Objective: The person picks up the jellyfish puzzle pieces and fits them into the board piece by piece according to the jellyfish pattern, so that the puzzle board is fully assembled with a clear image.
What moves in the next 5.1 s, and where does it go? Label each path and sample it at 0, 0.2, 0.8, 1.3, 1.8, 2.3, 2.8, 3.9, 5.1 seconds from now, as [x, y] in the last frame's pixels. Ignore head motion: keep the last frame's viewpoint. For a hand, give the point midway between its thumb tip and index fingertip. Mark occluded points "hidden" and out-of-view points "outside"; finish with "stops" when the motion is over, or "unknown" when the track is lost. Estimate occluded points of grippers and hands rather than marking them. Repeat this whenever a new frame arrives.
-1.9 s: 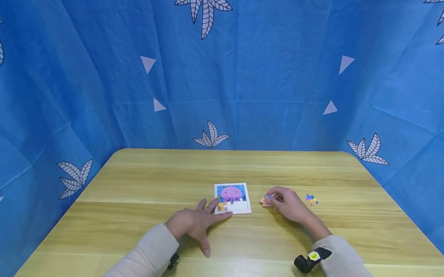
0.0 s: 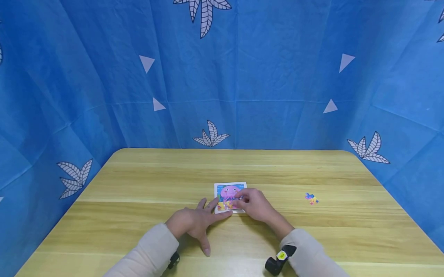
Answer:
blue, purple and yellow puzzle piece: [312, 199] [312, 199] [312, 199] [312, 199] [312, 199] [312, 199] [312, 199] hidden [296, 195]
right hand: [235, 201] [234, 201] [235, 201] [235, 201] [236, 201] [237, 199] [254, 192] [311, 191] [293, 193]

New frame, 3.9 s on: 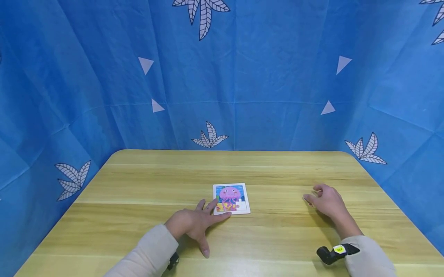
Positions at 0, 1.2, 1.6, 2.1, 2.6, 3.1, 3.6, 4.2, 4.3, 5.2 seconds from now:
blue, purple and yellow puzzle piece: hidden [294, 196] [278, 197] [266, 199] [253, 203] [244, 205] stops
right hand: [309, 191] [291, 194] [279, 194] [269, 197] [255, 201] [246, 201] stops

